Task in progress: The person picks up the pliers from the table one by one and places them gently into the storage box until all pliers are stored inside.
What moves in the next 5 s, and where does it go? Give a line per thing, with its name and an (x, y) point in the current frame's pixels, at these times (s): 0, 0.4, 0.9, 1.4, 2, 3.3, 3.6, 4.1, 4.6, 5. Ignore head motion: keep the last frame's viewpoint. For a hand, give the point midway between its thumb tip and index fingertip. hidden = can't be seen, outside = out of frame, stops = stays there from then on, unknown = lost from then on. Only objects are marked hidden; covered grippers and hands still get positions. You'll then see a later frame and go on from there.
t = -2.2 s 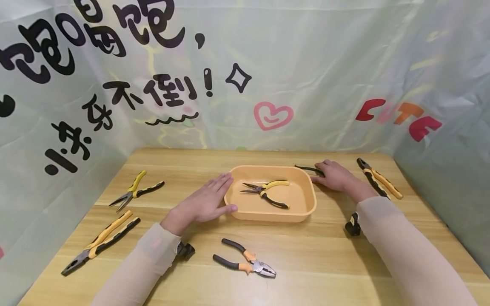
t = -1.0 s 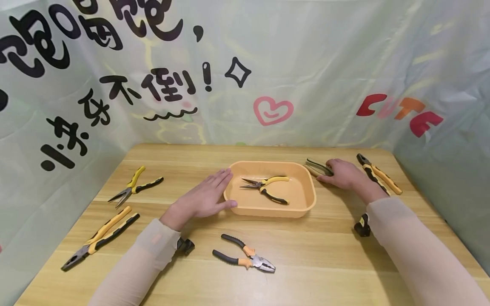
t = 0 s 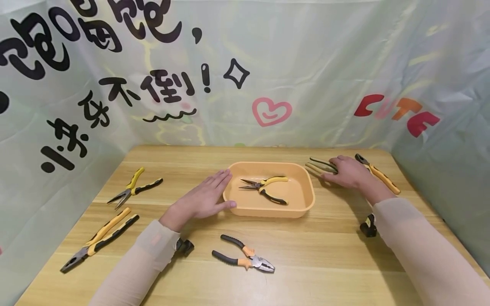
olive-yellow and black pliers: (326, 168) (326, 167) (326, 163) (324, 158) (314, 159) (299, 166) (296, 168) (292, 170) (288, 171) (285, 173)
right hand: (330, 168) (330, 166) (330, 163) (326, 159) (317, 161) (301, 168) (298, 170) (293, 171) (290, 172) (287, 174)

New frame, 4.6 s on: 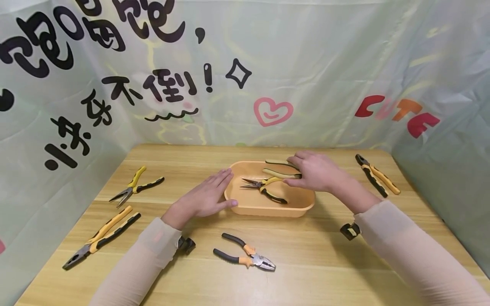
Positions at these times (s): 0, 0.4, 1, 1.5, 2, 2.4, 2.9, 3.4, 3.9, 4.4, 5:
olive-yellow and black pliers: (289, 171) (286, 172) (278, 178) (268, 188) (264, 192) (261, 195) (260, 196) (258, 197) (256, 200) stops
right hand: (291, 172) (288, 174) (280, 181) (272, 189) (269, 195) (265, 196) (261, 197) (263, 202) (260, 197) (265, 192) (273, 190)

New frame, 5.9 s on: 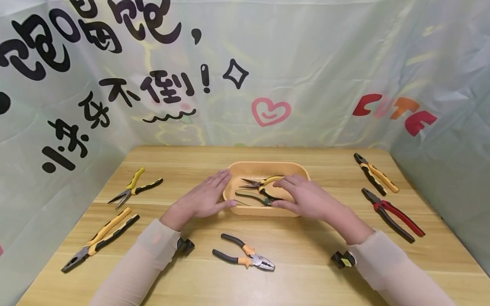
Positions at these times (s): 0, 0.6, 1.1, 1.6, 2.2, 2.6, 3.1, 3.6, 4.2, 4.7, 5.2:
right hand: (277, 195) (273, 202) (269, 209) (265, 218) (259, 227) (256, 235) (252, 246) (248, 253) (253, 256) (256, 256) (248, 260)

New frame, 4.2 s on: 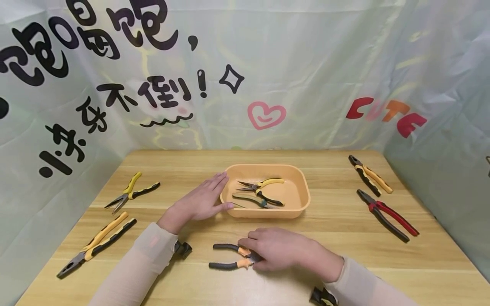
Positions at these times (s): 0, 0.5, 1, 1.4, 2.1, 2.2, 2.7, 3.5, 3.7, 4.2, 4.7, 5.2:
orange and black combination pliers: (242, 258) (246, 256) (245, 256) (247, 255) (249, 247) (250, 245) (252, 239) (255, 226) (257, 222) (262, 214) (266, 206) (271, 199)
right hand: (250, 257) (254, 258) (245, 262) (249, 256) (251, 249) (251, 248) (252, 240) (257, 228) (258, 224) (262, 214) (268, 207) (272, 201)

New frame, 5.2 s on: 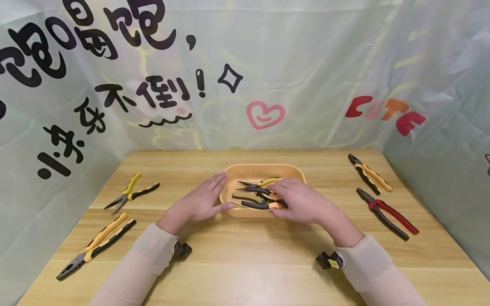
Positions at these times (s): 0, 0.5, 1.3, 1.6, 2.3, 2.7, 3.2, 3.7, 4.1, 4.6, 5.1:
orange and black combination pliers: (270, 199) (273, 193) (272, 185) (268, 184) (257, 183) (251, 183) stops
right hand: (272, 201) (275, 195) (275, 186) (272, 186) (262, 187) (257, 187) (255, 186) (260, 182) (267, 179) (275, 179) (286, 178)

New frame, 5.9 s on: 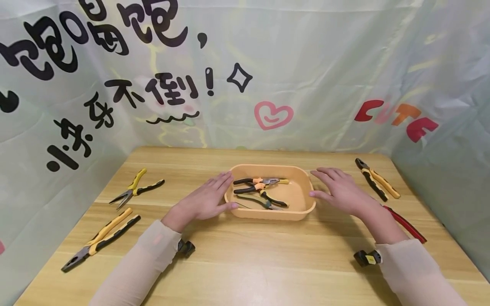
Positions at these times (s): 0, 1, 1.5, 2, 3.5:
right hand: (316, 184) (348, 192) (364, 194) (374, 198) (385, 214)

